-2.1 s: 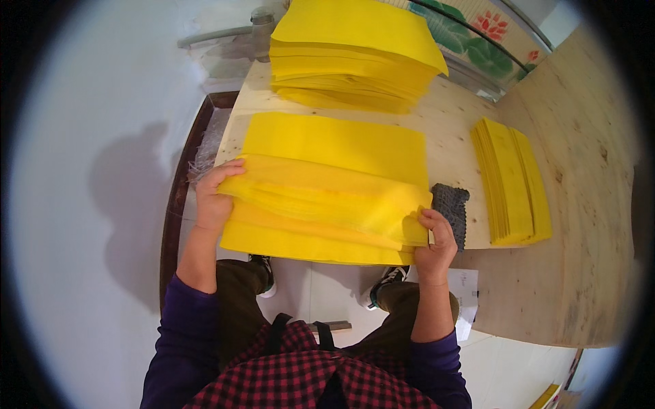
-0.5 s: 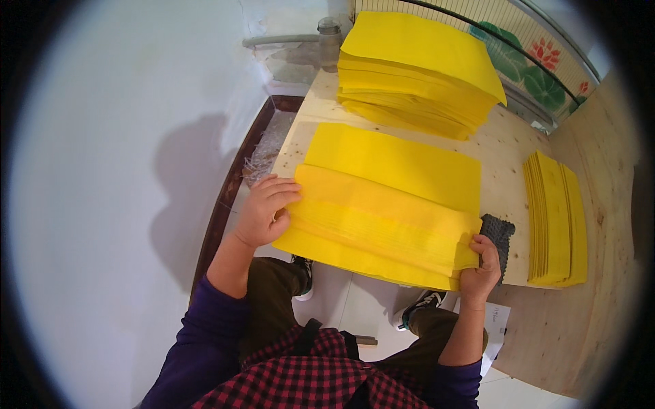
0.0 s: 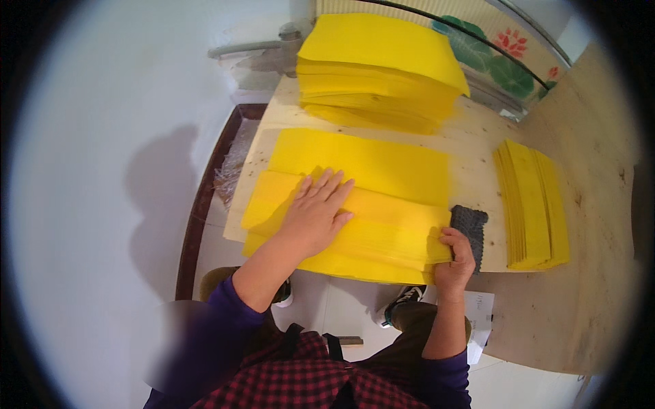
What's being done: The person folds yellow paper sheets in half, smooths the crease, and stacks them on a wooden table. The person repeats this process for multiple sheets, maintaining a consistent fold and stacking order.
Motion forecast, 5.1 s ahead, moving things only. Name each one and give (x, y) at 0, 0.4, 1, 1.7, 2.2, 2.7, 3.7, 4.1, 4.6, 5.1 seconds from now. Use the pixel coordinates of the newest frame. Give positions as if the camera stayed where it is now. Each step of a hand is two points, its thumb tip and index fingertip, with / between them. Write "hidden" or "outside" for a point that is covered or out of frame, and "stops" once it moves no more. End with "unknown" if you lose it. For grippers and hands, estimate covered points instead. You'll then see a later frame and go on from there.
folded bundle of yellow paper: (350, 220) (347, 220) (351, 218) (350, 221) (345, 221) (354, 220) (339, 214) stops
left hand: (346, 211)/(346, 179) (347, 215)/(343, 182) (344, 214)/(341, 181) (341, 212)/(340, 181) (335, 210)/(325, 177) (288, 195)/(278, 168) (233, 183)/(254, 175) (243, 199)/(247, 198) (244, 206)/(248, 210) (247, 208)/(252, 216)
right hand: (448, 254)/(446, 241) (422, 242)/(433, 213) (380, 233)/(413, 200) (335, 223)/(371, 190) (362, 233)/(392, 199) (480, 227)/(473, 206) (466, 222)/(451, 205) (460, 226)/(451, 207) unknown

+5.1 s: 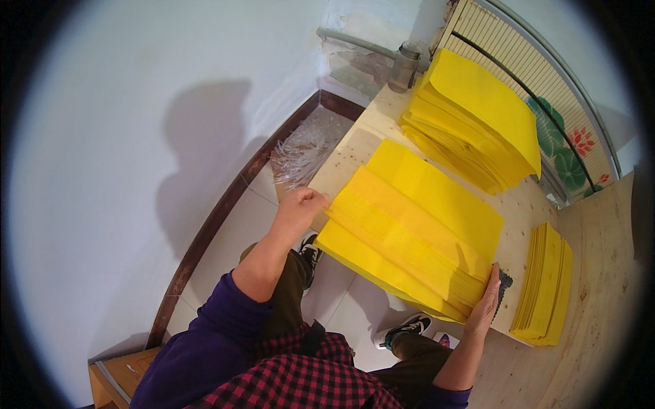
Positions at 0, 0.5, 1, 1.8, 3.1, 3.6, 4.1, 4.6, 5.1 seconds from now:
left hand: (326, 196)/(324, 204) (333, 204)/(329, 207) (336, 203)/(332, 207) (333, 201)/(329, 204) (413, 238)/(412, 204) (375, 195)/(362, 163) (421, 229)/(417, 197) (386, 200)/(373, 168) (412, 213)/(404, 181)
right hand: (500, 281)/(496, 265) (499, 280)/(495, 265) (497, 280)/(495, 265) (491, 276)/(502, 260) (446, 266)/(470, 253) (451, 266)/(477, 255) (421, 241)/(443, 225) (450, 261)/(478, 256) (433, 246)/(459, 232)

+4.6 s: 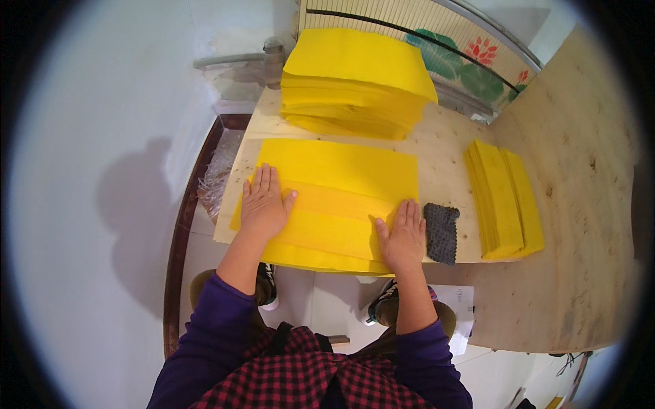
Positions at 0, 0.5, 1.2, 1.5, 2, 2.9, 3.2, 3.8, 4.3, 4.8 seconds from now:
folded bundle of yellow paper: (327, 222) (327, 212) (331, 210) (312, 212) (307, 215) (477, 114) (464, 136) (453, 168) (476, 192) (485, 198)
left hand: (291, 192)/(269, 168) (315, 193)/(298, 167) (238, 192)/(218, 176) (241, 224)/(230, 201) (254, 241)/(245, 220) (499, 126)/(495, 112) (464, 158)/(460, 148) (481, 144)/(474, 135) (495, 168)/(491, 161) (494, 165)/(490, 160)
right hand: (377, 220)/(407, 202) (351, 213)/(374, 190) (388, 212)/(398, 193) (341, 195)/(346, 182) (324, 203)/(329, 192) (509, 142)/(508, 131) (470, 161)/(469, 152) (487, 192)/(484, 185) (501, 260)/(498, 255) (513, 245)/(515, 247)

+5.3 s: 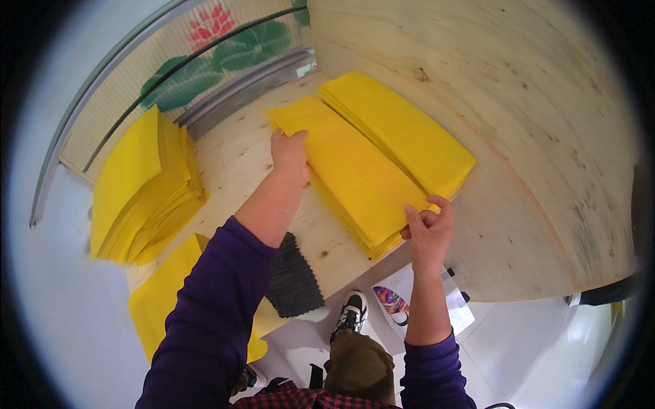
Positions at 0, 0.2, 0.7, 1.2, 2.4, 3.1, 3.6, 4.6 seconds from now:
folded bundle of yellow paper: (352, 169) (350, 168) (351, 165) (341, 162) stops
thin stack of flat yellow paper sheets: (169, 291) (169, 291) (169, 291) (169, 291) (184, 318) (177, 320) (177, 322) (173, 324)
left hand: (307, 126)/(300, 118) (291, 131)/(280, 126) (250, 170)/(249, 161) (141, 315)/(141, 302) (148, 312)/(142, 302) (143, 320)/(142, 313) (147, 330)/(144, 322) (149, 337)/(147, 331)
right hand: (409, 208)/(428, 200) (410, 209)/(426, 202) (416, 209)/(429, 203) (374, 242)/(374, 236) (216, 277)/(214, 258) (210, 274)/(208, 259) (210, 277)/(208, 262) (212, 289)/(211, 273)

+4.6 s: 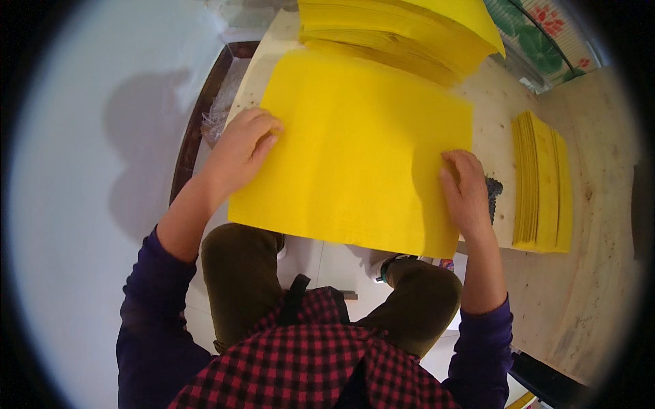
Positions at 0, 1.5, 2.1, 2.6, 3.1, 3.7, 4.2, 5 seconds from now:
thin stack of flat yellow paper sheets: (358, 151) (359, 149) (351, 149) (341, 151) (329, 150) stops
left hand: (271, 133)/(277, 124) (262, 139)/(269, 130) (256, 150)/(265, 141) (234, 161)/(242, 148) (245, 182)/(251, 166) (248, 173)/(253, 167) (246, 170)/(252, 164) (243, 184)/(247, 179)
right hand: (449, 167)/(453, 153) (455, 168)/(456, 155) (454, 182)/(454, 169) (473, 259)/(476, 248) (473, 278)/(472, 272) stops

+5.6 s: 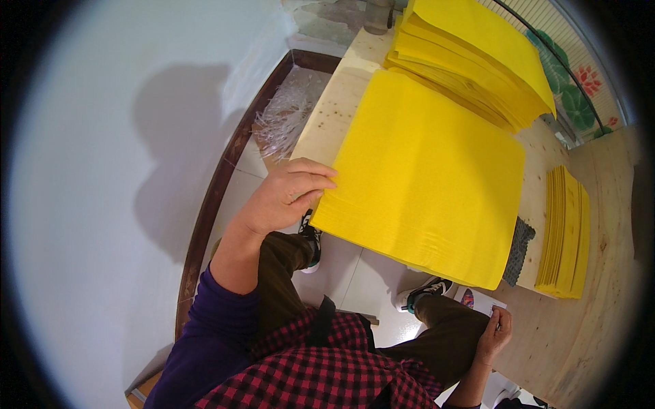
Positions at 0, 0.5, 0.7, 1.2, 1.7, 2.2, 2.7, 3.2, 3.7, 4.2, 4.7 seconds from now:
thin stack of flat yellow paper sheets: (427, 177) (428, 177) (430, 179) (433, 179) (436, 178) (439, 179) (439, 182) (440, 184) (446, 186) (451, 190) (453, 190)
left hand: (316, 192)/(331, 186) (320, 192)/(328, 186) (320, 189)/(326, 182) (318, 179)/(325, 174) (322, 172)/(329, 168) (320, 173)/(327, 169) (316, 179)/(323, 178) (311, 184)/(320, 184) (305, 185)/(318, 179) (307, 151)/(324, 127) (321, 159)/(331, 132)
right hand: (498, 312)/(496, 309) (497, 312)/(495, 309) (497, 314)/(497, 310) (472, 276)/(481, 265) (402, 232)/(416, 204) (463, 245)/(469, 230) (491, 261)/(494, 255) (486, 268)/(490, 262) (493, 272)/(497, 264) (530, 275)/(513, 244) (516, 282)/(511, 248)

